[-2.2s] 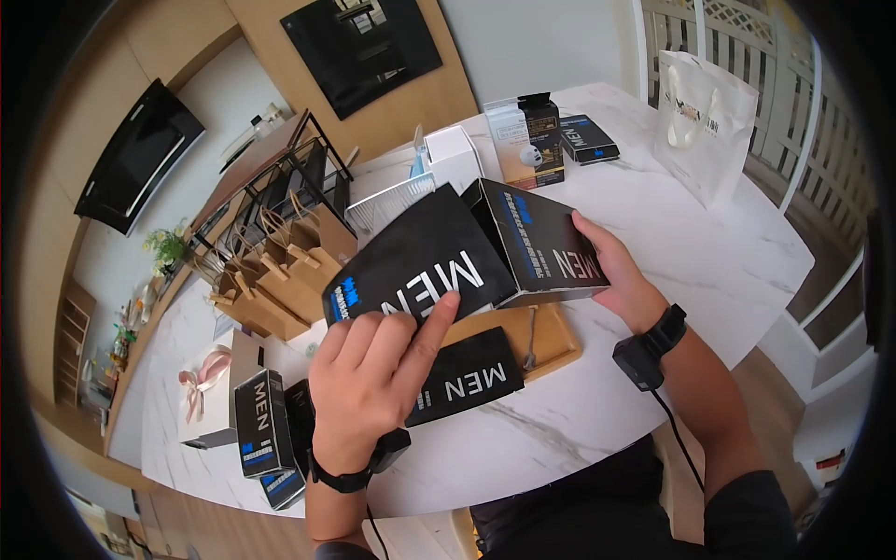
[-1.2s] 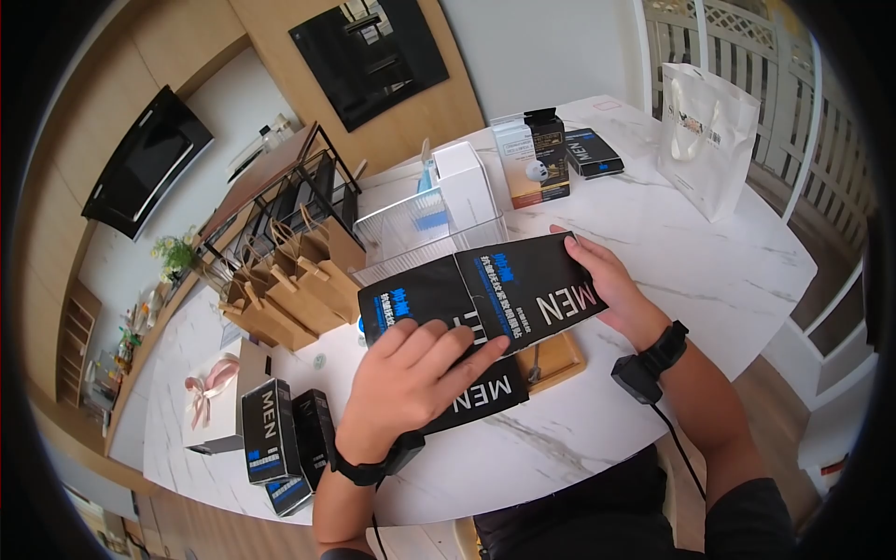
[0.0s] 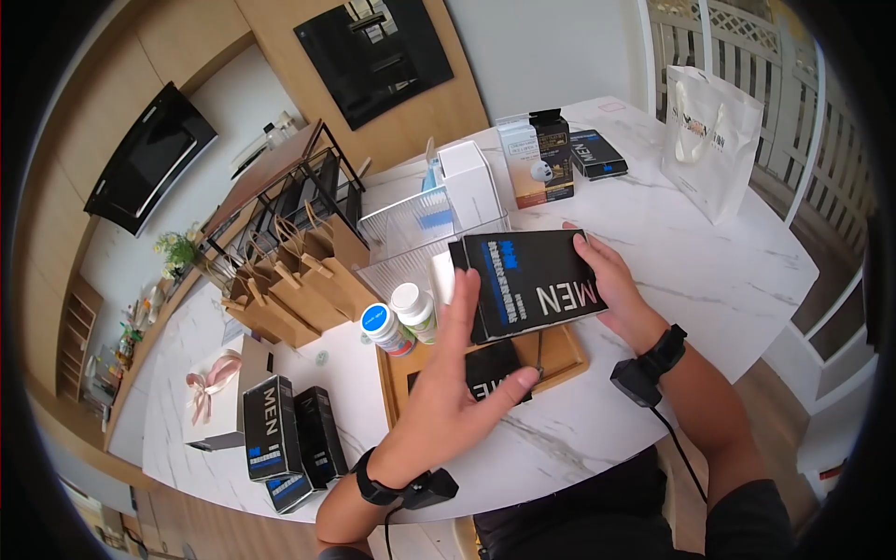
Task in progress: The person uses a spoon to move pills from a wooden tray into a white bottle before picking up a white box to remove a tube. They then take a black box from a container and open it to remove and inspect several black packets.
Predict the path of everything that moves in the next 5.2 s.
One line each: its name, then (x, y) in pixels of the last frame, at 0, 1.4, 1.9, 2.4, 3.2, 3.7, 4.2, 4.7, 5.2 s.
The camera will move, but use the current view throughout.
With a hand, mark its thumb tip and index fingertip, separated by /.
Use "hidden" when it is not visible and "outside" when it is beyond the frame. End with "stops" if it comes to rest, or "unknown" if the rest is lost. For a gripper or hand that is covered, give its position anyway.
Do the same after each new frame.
black MEN box: (532, 284) (533, 277) (548, 249) (548, 247) (550, 264) (548, 272) (536, 286) (537, 276) (549, 246)
black MEN packet: (479, 379) (479, 379) (475, 386) (461, 364) (429, 289) (436, 297) (448, 307) (445, 286) hidden
left hand: (509, 362)/(428, 265) (463, 320)/(462, 288) (477, 408)/(472, 360) (428, 368)/(432, 349) (419, 350)/(445, 307) (422, 341)/(446, 315) (469, 351)/(489, 311) (457, 329)/(395, 264) (453, 363)/(443, 327)
right hand: (576, 236)/(560, 228) (580, 234)/(560, 225) (592, 225)/(571, 233) (593, 223)/(572, 231) (587, 227)/(566, 231) (584, 227)/(564, 232) (573, 238)/(554, 243) (589, 225)/(570, 216) (595, 225)/(571, 232)

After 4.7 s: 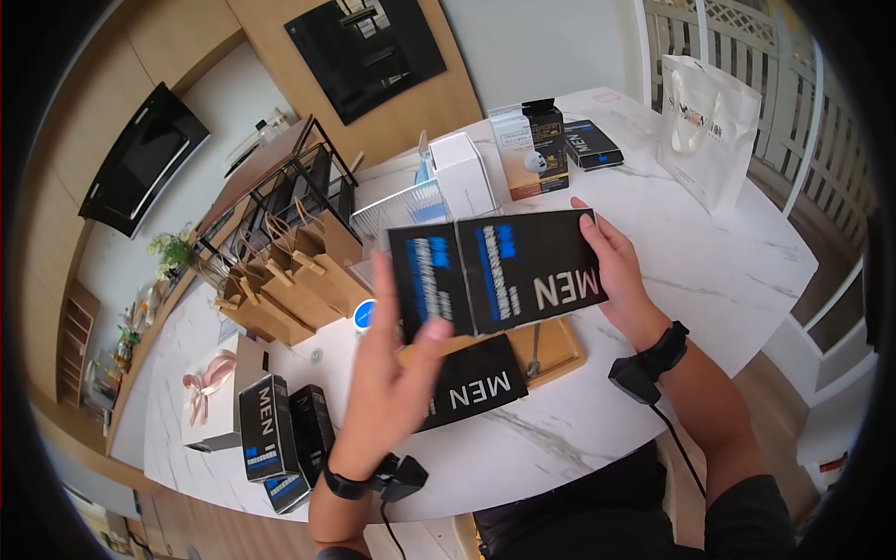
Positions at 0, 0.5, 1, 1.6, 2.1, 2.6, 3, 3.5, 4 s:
black MEN box: (532, 269) (544, 237) (555, 215) (540, 249) (537, 254) (537, 251) (535, 253) (529, 265) (528, 270)
black MEN packet: (469, 382) (469, 382) (468, 380) (434, 295) (407, 279) (390, 272) (389, 271) (410, 292) (407, 292)
left hand: (449, 325)/(385, 260) (446, 359)/(436, 323) (459, 413)/(466, 379) (394, 346)/(406, 310) (408, 342)/(432, 305) (398, 337)/(422, 298) (409, 339)/(430, 305) (440, 348)/(466, 323) (440, 350)/(472, 330)
right hand: (585, 216)/(565, 207) (591, 215)/(566, 224) (601, 212)/(575, 215) (585, 223)/(559, 228) (587, 216)/(561, 215) (590, 214)/(566, 208) (593, 213)/(572, 202) (586, 217)/(567, 204) (581, 223)/(560, 214)

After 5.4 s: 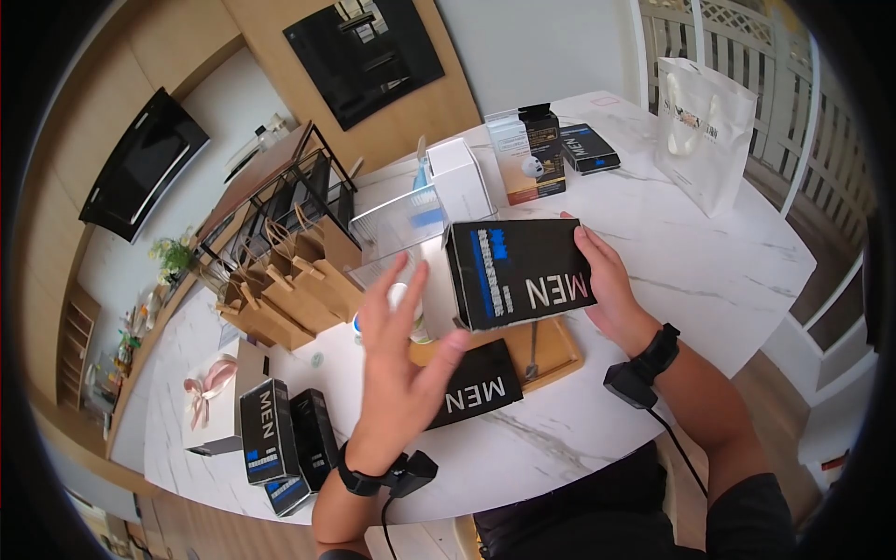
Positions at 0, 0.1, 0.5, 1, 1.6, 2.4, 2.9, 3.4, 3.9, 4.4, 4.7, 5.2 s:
black MEN box: (522, 272) (526, 254) (532, 248) (540, 239) (535, 258) (532, 260) (530, 263) (529, 267) (532, 267) (531, 267) (523, 280) (533, 259)
black MEN packet: (466, 385) (466, 385) (466, 386) (323, 288) (408, 289) (395, 287) (392, 285) (409, 293) (414, 289) (416, 289) (417, 302) (436, 268)
left hand: (467, 338)/(427, 275) (442, 336)/(411, 291) (473, 424)/(480, 367) (314, 313)/(307, 289) (410, 349)/(434, 312) (410, 346)/(431, 309) (412, 336)/(428, 306) (428, 355)/(453, 322) (422, 355)/(452, 322) (423, 354)/(454, 323) (442, 358)/(476, 330) (417, 304)/(374, 264)

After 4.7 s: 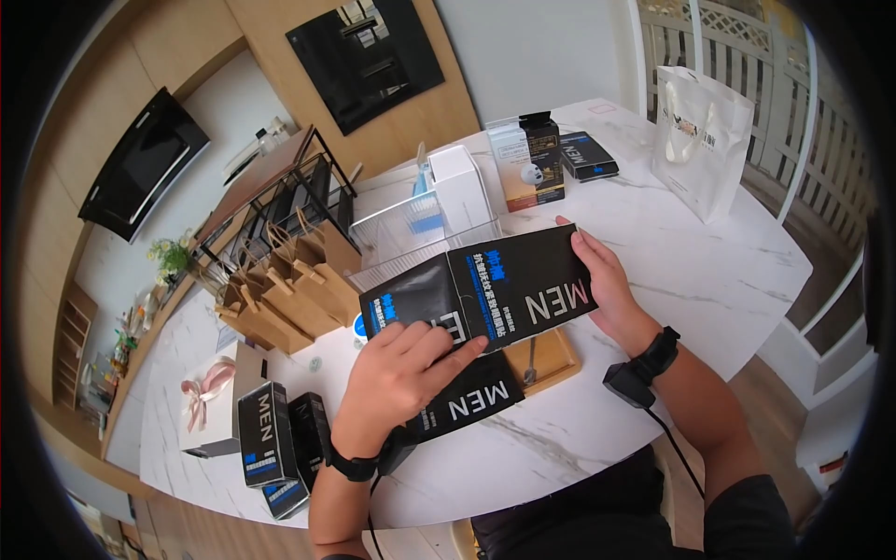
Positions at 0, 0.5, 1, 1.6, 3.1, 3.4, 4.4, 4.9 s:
black MEN box: (522, 286) (532, 265) (526, 278) (532, 253) (539, 250) (537, 253) (531, 278) (532, 262)
black MEN packet: (420, 305) (439, 272) (450, 289) hidden hidden hidden hidden hidden
black MEN packet: (463, 395) (463, 395) (463, 395) (463, 395) (392, 275) (394, 275) (413, 301) (433, 267)
left hand: (443, 362)/(477, 334) (419, 308)/(376, 268) (446, 330)/(410, 271) (429, 344)/(428, 320) (393, 346)/(419, 298) (394, 342)/(430, 306) (429, 357)/(454, 346) (394, 327)/(359, 265)
right hand: (575, 233)/(554, 221) (587, 226)/(566, 213) (583, 232)/(564, 215) (590, 227)/(567, 220) (593, 224)/(568, 223) (592, 225)/(568, 218) (581, 229)/(559, 216) (583, 230)/(563, 221)

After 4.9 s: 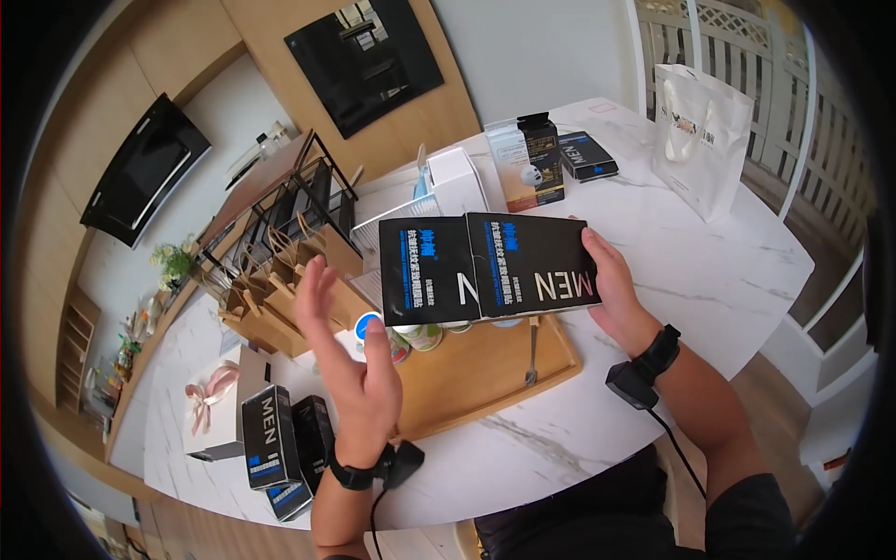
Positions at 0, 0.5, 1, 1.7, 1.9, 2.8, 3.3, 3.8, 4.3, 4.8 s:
black MEN box: (532, 263) (522, 280) (524, 300) (523, 302) (524, 303) (503, 310) (499, 335) (375, 181) (405, 217) (405, 217)
left hand: (394, 330)/(358, 269) (466, 347)/(423, 277) (415, 324)/(401, 281) (453, 336)/(407, 274) (481, 350)/(412, 277) (451, 309)/(420, 258) (452, 299)/(433, 281) (343, 181)/(331, 183) (380, 219)/(358, 191) (265, 419)/(230, 406)
right hand: (583, 231)/(563, 222) (579, 235)/(555, 225) (568, 242)/(540, 236) (574, 245)/(553, 226) (576, 243)/(555, 224) (564, 268)/(558, 214) (589, 244)/(551, 225) (576, 245)/(550, 245) (568, 252)/(544, 254) (552, 268)/(531, 273)

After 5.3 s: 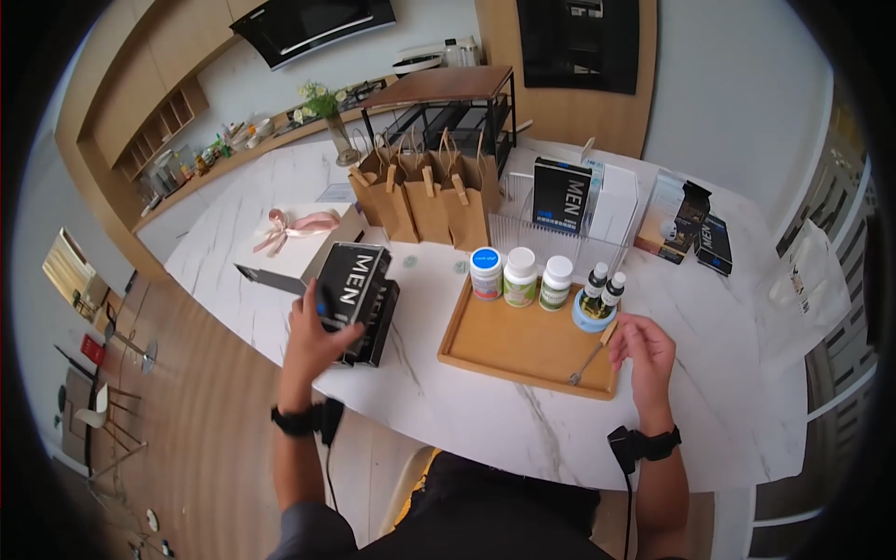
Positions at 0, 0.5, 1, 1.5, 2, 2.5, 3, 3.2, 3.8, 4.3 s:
black MEN box: (350, 286) (639, 397) (653, 326) (658, 335) (664, 336) (652, 354) (690, 340) (682, 359) (677, 358) (680, 332)
stack of black packets: hidden hidden hidden hidden hidden (616, 341) (571, 301) (540, 333) (564, 350) (564, 350)
black MEN packet: hidden hidden hidden hidden hidden hidden hidden hidden (511, 304) (634, 277)
left hand: (360, 332)/(311, 281) (598, 405)/(603, 306) (620, 325)/(639, 252) (608, 311)/(628, 254) (635, 338)/(650, 298) (621, 350)/(616, 333) (470, 281)/(479, 264) (478, 317)/(483, 309) (444, 283)/(447, 265) (572, 239)/(581, 223)
right hand: (629, 326)/(616, 318) (650, 338)/(610, 318) (692, 300)/(688, 281) (703, 303)/(687, 291) (708, 311)/(696, 294) (707, 316)/(702, 295) (730, 316)/(705, 300) (720, 316)/(689, 310) (717, 314)/(684, 308) (721, 311)/(697, 301)

